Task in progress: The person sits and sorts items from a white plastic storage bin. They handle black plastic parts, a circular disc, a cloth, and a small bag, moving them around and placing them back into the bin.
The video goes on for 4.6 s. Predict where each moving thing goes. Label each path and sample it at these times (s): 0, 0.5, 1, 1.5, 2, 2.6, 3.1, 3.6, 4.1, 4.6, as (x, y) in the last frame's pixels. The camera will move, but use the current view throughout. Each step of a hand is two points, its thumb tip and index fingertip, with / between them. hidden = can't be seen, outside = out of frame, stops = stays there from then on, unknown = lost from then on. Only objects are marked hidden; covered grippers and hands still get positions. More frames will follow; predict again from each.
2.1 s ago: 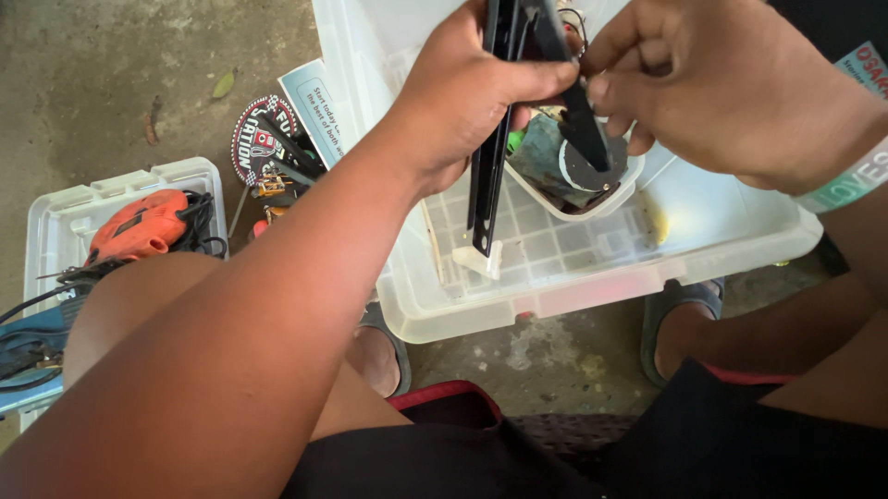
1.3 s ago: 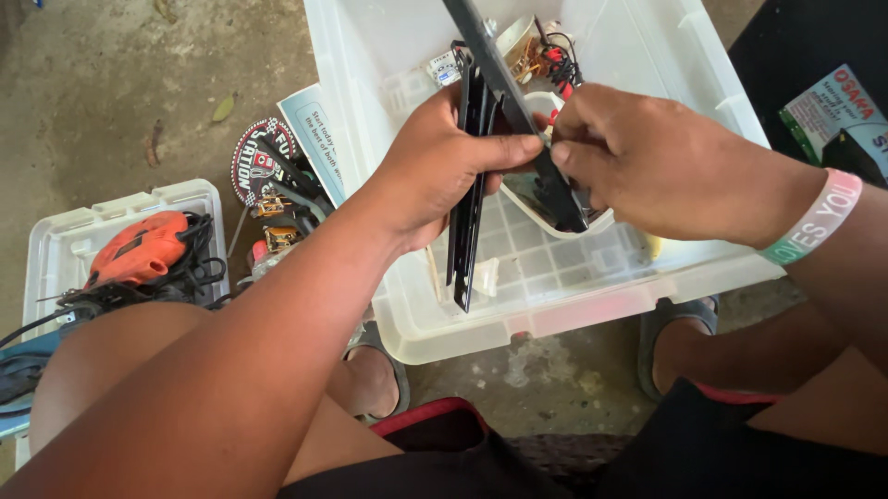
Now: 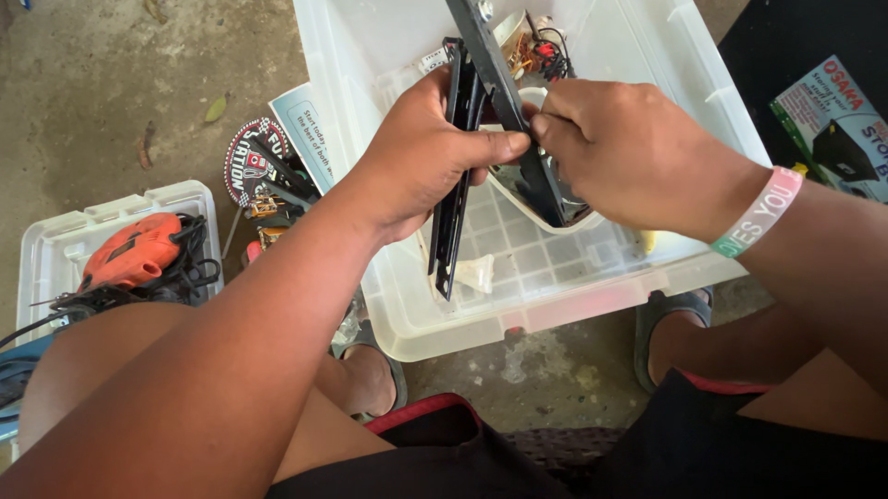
bunch of long black plastic brackets: (497, 104) (497, 102) (497, 98) (497, 100) (497, 100) (499, 102) (505, 103) (513, 103) (515, 135) (514, 86)
left hand: (519, 143)/(501, 91) (517, 141)/(501, 94) (518, 138)/(501, 88) (519, 141)/(505, 93) (519, 138)/(504, 91) (521, 139)/(505, 95) (528, 161)/(518, 102) (488, 75)/(478, 61) (525, 96)/(505, 75) (524, 108)/(517, 74)
right hand: (542, 129)/(560, 139) (538, 134)/(546, 136) (531, 128)/(559, 169) (539, 133)/(560, 160) (541, 136)/(555, 159) (539, 135)/(556, 152) (520, 131)/(537, 108) (523, 145)/(552, 130) (539, 88)/(548, 83) (542, 101)/(546, 100)

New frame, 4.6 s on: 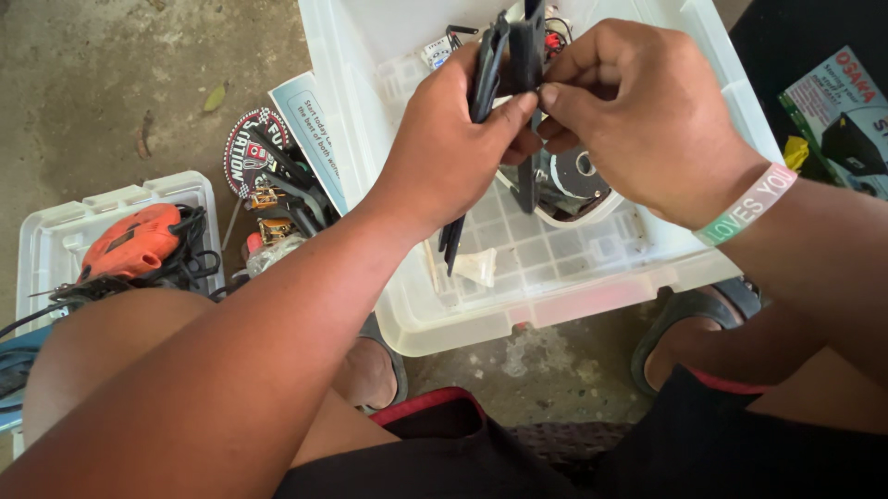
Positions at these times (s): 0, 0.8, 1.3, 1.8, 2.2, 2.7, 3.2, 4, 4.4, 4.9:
bunch of long black plastic brackets: (522, 76) (495, 106) (491, 100) (497, 110) (505, 112) (498, 118) (498, 119) (504, 115) (509, 119) (511, 131)
left hand: (531, 99)/(524, 64) (520, 55)/(504, 64) (515, 47)/(503, 57) (519, 50)/(512, 61) (527, 60)/(518, 68) (523, 62)/(513, 69) (524, 58)/(513, 67) (516, 53)/(512, 65) (525, 56)/(521, 68) (530, 75)/(523, 88)
right hand: (550, 92)/(554, 91) (546, 31)/(534, 74) (551, 58)/(531, 58) (543, 46)/(529, 66) (554, 32)/(531, 84) (552, 37)/(528, 91) (555, 49)/(537, 77) (555, 42)/(532, 71) (547, 47)/(541, 60) (550, 53)/(524, 81)

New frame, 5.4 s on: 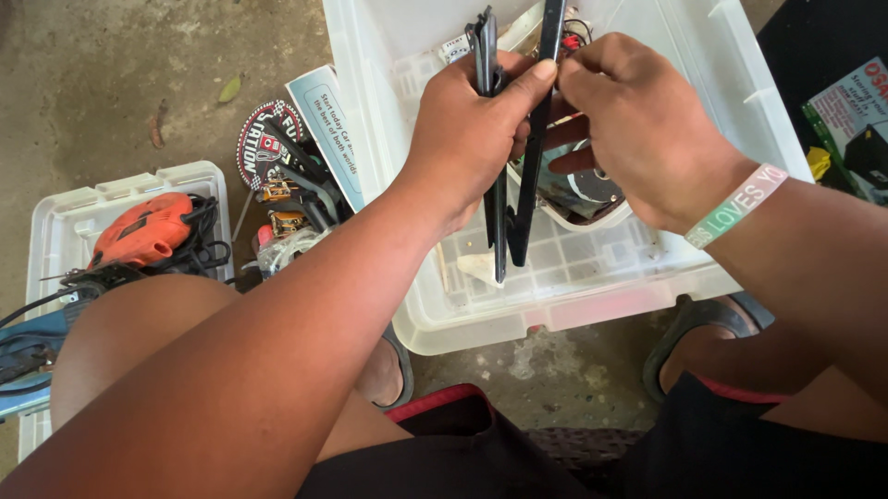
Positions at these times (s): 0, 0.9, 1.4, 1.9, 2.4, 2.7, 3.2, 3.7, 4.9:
bunch of long black plastic brackets: (534, 128) (509, 128) (448, 153) (288, 88) (293, 161) (296, 168) stops
black foam tape roll with white edge: (599, 177) (599, 177) (599, 177) (599, 177) hidden hidden hidden (593, 177) (607, 27)
left hand: (549, 70)/(549, 86) (496, 44)/(476, 61) (449, 115)/(430, 123) (324, 61)/(238, 63) (353, 58)/(295, 75) (353, 60)/(312, 78) (472, 91)/(455, 81) (559, 137)/(538, 119) outside/(566, 26)
right hand: (572, 63)/(553, 82) (493, 184)/(497, 156) (441, 209)/(456, 192) (317, 182)/(326, 169) (311, 189)/(326, 186) (303, 182)/(326, 147) (521, 171)/(525, 159) (591, 189)/(593, 161) (643, 72)/(642, 11)

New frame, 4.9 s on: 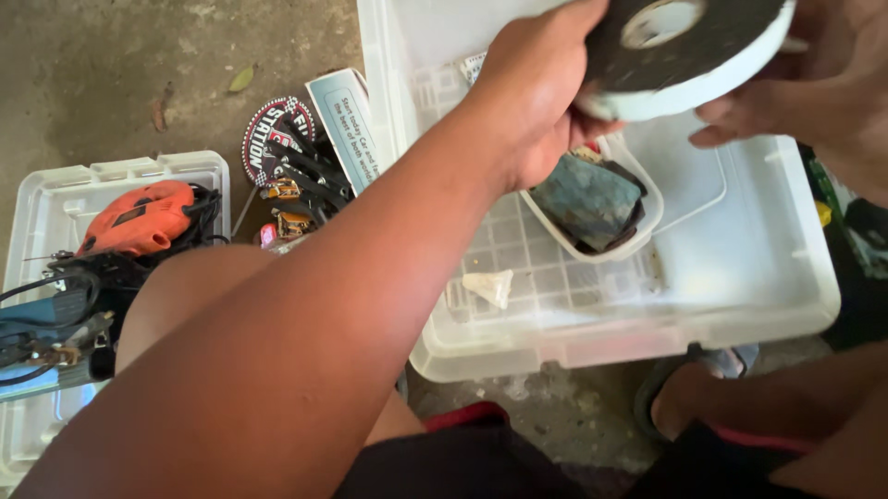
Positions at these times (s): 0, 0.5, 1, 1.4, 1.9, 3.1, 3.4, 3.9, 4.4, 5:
black foam tape roll with white edge: (680, 39) (757, 62) (757, 91) (758, 75) (755, 53) (727, 67) (733, 62) (759, 37) (735, 47) (693, 61)
left hand: outside/(632, 37) (689, 26)/(657, 75) (652, 85)/(648, 80) (641, 57)/(642, 58) (673, 23)/(643, 50) outside/(627, 28) outside/(622, 21) outside/(591, 14) outside/(636, 11) (598, 21)/(600, 50)
right hand: (704, 87)/(705, 30) (754, 84)/(748, 43) (733, 125)/(772, 70) (736, 110)/(776, 89) (747, 87)/(764, 78) (773, 53)/(694, 65) (777, 51)/(698, 52) (812, 33)/(707, 40) (798, 32)/(699, 49) (786, 38)/(694, 70)

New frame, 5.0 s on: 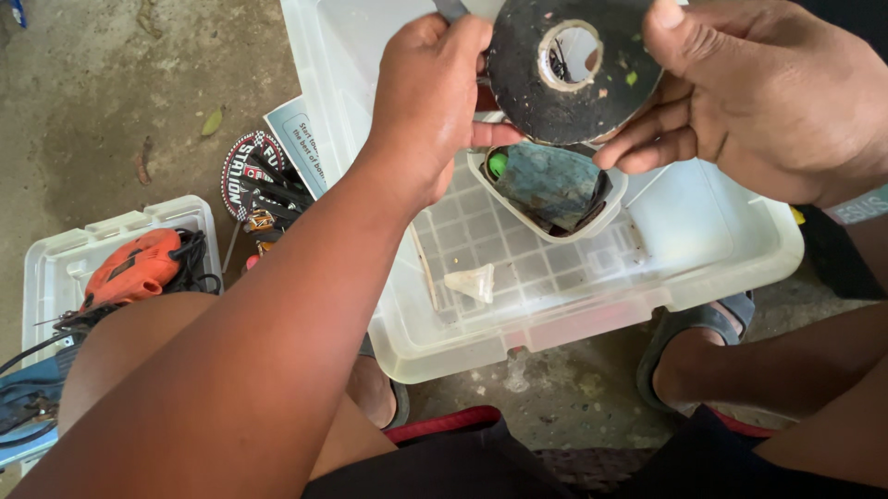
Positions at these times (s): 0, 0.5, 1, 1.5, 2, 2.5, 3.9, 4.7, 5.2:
black foam tape roll with white edge: (572, 58) (571, 63) (566, 87) (569, 71) (581, 38) (565, 97) (422, 219) (353, 196) (317, 184)
left hand: (486, 26)/(500, 53) (487, 40)/(500, 62) (490, 31)/(504, 64) (483, 24)/(490, 46) (497, 13)/(482, 9) (526, 38)/(523, 34) (413, 191)/(390, 164) (327, 159)/(311, 153) (425, 185)/(409, 193)
right hand: (663, 20)/(593, 61) (650, 30)/(597, 70) (606, 93)/(609, 111) (600, 102)/(606, 39) (617, 93)/outside (552, 170)/(565, 70) (445, 228)/(440, 225) (280, 217)/(265, 216) (552, 187)/(572, 153)

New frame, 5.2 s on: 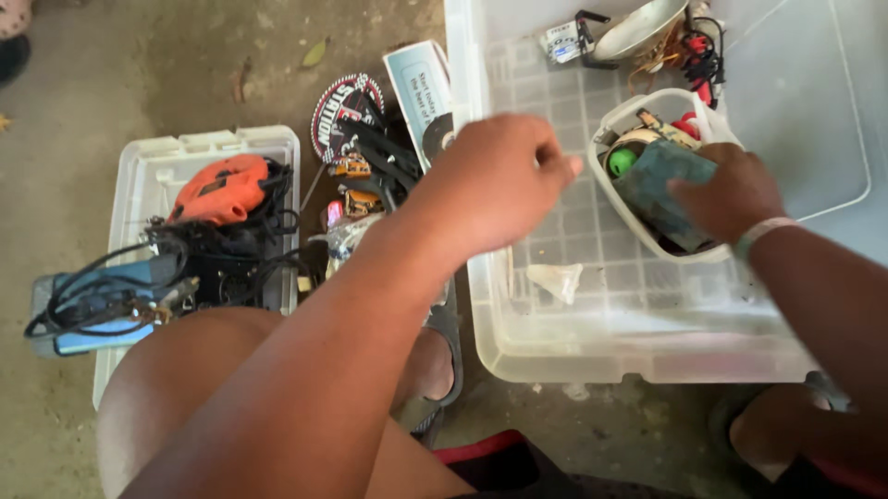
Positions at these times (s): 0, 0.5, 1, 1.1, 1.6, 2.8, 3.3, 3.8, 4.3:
small dirty blue plastic bag: (662, 187) (658, 186) (849, 58) outside (879, 268) outside outside outside outside
left hand: (579, 161)/(548, 166) (629, 203)/(601, 183) (678, 31)/(649, 61) (712, 12)/outside (799, 180)/(755, 131) (785, 54)/(782, 105) (786, 53)/(775, 88) (794, 79)/(800, 83) (792, 52)/(804, 76)
right hand: (669, 184)/(701, 149) (668, 210)/(678, 204) outside outside (815, 178)/(834, 191) outside/(873, 85) outside outside outside/(887, 70)

